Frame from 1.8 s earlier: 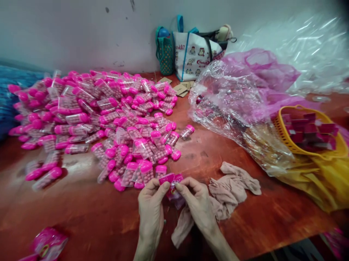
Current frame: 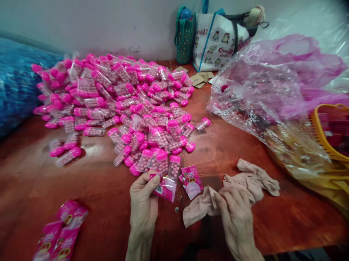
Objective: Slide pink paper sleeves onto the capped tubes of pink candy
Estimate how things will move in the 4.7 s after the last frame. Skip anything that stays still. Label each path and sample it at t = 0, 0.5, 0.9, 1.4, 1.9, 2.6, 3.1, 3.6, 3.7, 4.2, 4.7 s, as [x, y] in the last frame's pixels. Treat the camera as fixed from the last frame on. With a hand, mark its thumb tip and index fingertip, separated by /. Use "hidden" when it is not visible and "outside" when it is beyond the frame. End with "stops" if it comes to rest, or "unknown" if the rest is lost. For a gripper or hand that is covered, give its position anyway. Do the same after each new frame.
pink printed sleeve: [164, 187] [147, 179] [148, 179] [152, 182] [155, 180] [150, 174] [149, 173] [149, 170] stops
pink-capped candy tube: [174, 167] [171, 169] [172, 184] [176, 189] [176, 186] [176, 182] [171, 184] [169, 184] [168, 185] [169, 188] [169, 191]
left hand: [159, 176]/[154, 180] [139, 176]/[137, 178] [142, 176]/[139, 176] [149, 176]/[144, 176] [150, 176]/[148, 172] [154, 173]/[143, 164] [153, 173]/[149, 161] [155, 174]/[158, 172] [155, 173]/[159, 173] [155, 172]/[162, 169] [157, 175]/[164, 176]
right hand: [217, 195]/[215, 197] [169, 173]/[173, 160] [168, 188]/[166, 176] [173, 194]/[168, 180] unknown

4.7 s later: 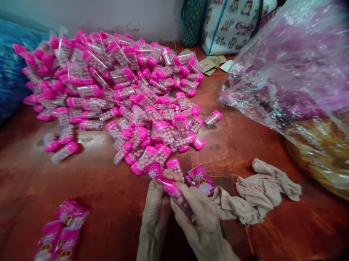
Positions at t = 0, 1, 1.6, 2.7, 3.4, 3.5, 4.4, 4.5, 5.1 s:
pink printed sleeve: [155, 173] [160, 171] [161, 172] [174, 169] [200, 185] [200, 187] [212, 199] [216, 198] [213, 196]
pink-capped candy tube: [178, 197] [176, 191] [176, 193] [183, 190] [189, 214] [186, 216] [198, 232] [201, 230] [199, 225]
left hand: [164, 179]/[171, 180] [171, 184]/[175, 179] [172, 183]/[177, 182] [182, 192]/[191, 191] [199, 220]/[199, 215] [197, 223]/[198, 216] [209, 238]/[205, 226] [210, 241]/[208, 232] [203, 230]/[206, 234]

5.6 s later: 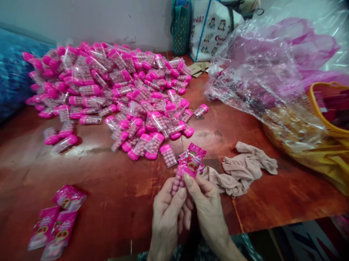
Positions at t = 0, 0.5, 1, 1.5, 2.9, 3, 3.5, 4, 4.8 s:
pink printed sleeve: [192, 160] [201, 169] [193, 159] [174, 152] [170, 173] [172, 172] [165, 166] [162, 168] [161, 163]
pink-capped candy tube: [180, 182] [189, 190] [182, 181] [175, 173] [183, 178] [184, 178] [184, 175] [182, 181] [176, 179]
left hand: [186, 187]/[189, 191] [196, 194]/[196, 187] [185, 181]/[188, 184] [178, 179]/[181, 175] [163, 160]/[166, 167] [161, 160]/[164, 167] [169, 166]/[166, 161] [171, 175]/[170, 173] [165, 174]/[175, 174]
right hand: [184, 178]/[181, 181] [184, 175]/[181, 178] [191, 172]/[188, 190] [179, 181]/[175, 173] [182, 183]/[177, 174] [181, 181]/[176, 173] [179, 179]/[178, 166] [184, 185]/[180, 188] [178, 182]/[172, 186]

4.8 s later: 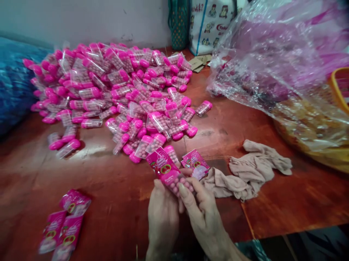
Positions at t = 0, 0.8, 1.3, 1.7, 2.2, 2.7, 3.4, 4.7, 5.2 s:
pink printed sleeve: [164, 167] [161, 168] [165, 168] [173, 170] [194, 170] [206, 175] [198, 172] [174, 167] [176, 166]
pink-capped candy tube: [179, 184] [176, 187] [179, 187] [172, 188] [182, 186] [187, 197] [193, 205] [174, 192] [175, 191]
left hand: [168, 179]/[179, 178] [166, 178]/[173, 185] [175, 180]/[184, 178] [179, 189]/[182, 186] [191, 191]/[193, 197] [195, 199]/[200, 205] [190, 196]/[202, 214] [181, 188]/[183, 187] [183, 187]/[184, 190]
right hand: [182, 187]/[176, 191] [177, 189]/[174, 200] [180, 190]/[174, 192] [183, 185]/[182, 179] [187, 185]/[185, 184] [187, 178]/[187, 185] [198, 176]/[181, 188] [189, 182]/[182, 182] [190, 182]/[183, 182]

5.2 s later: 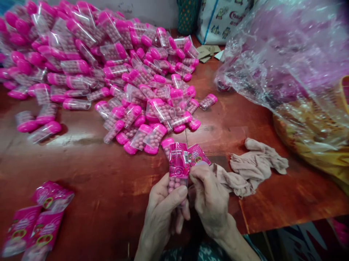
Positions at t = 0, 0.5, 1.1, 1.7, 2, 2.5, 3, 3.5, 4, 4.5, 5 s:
pink printed sleeve: [179, 160] [174, 161] [170, 157] [177, 161] [176, 163] [172, 165] [170, 167] [168, 165] [166, 166] [166, 166] [164, 169]
pink-capped candy tube: [177, 187] [172, 183] [178, 182] [185, 183] [181, 183] [179, 183] [179, 186] [176, 183] [172, 186] stops
left hand: [187, 183]/[186, 186] [182, 183]/[181, 183] [170, 177]/[179, 182] [174, 184]/[181, 175] [173, 183]/[180, 183] [171, 180]/[175, 188] [172, 187]/[176, 190] [165, 183]/[170, 179] [165, 182]/[170, 184] [165, 182]/[168, 187] [166, 191]/[172, 195]
right hand: [194, 177]/[186, 178] [190, 182]/[178, 179] [174, 192]/[172, 173] [185, 192]/[183, 172] [180, 194]/[179, 174] [179, 196]/[183, 174] [179, 196]/[186, 177] [177, 195]/[181, 173] [176, 196]/[176, 174] [173, 196]/[175, 171] [175, 196]/[177, 173]

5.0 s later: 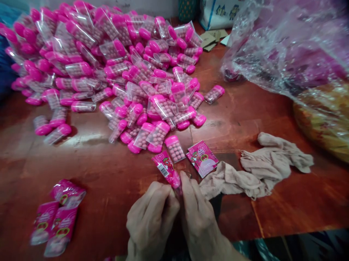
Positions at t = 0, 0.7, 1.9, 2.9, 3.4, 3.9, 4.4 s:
pink printed sleeve: [167, 169] [168, 167] [164, 168] [170, 175] [187, 180] [209, 178] [218, 174]
pink-capped candy tube: [177, 188] [179, 190] [174, 189] [181, 201] [182, 202] [184, 201] [197, 197]
left hand: [170, 192]/[175, 196] [166, 190]/[171, 184] [163, 185]/[166, 175] [179, 193]/[181, 194] [180, 197]/[184, 187] [191, 205]/[192, 197] [198, 203]/[200, 195]
right hand: [180, 197]/[181, 173] [179, 192]/[181, 173] [177, 193]/[174, 173] [178, 208]/[175, 208] [191, 196]/[189, 183] [184, 194]/[187, 190] [196, 181]/[195, 182]

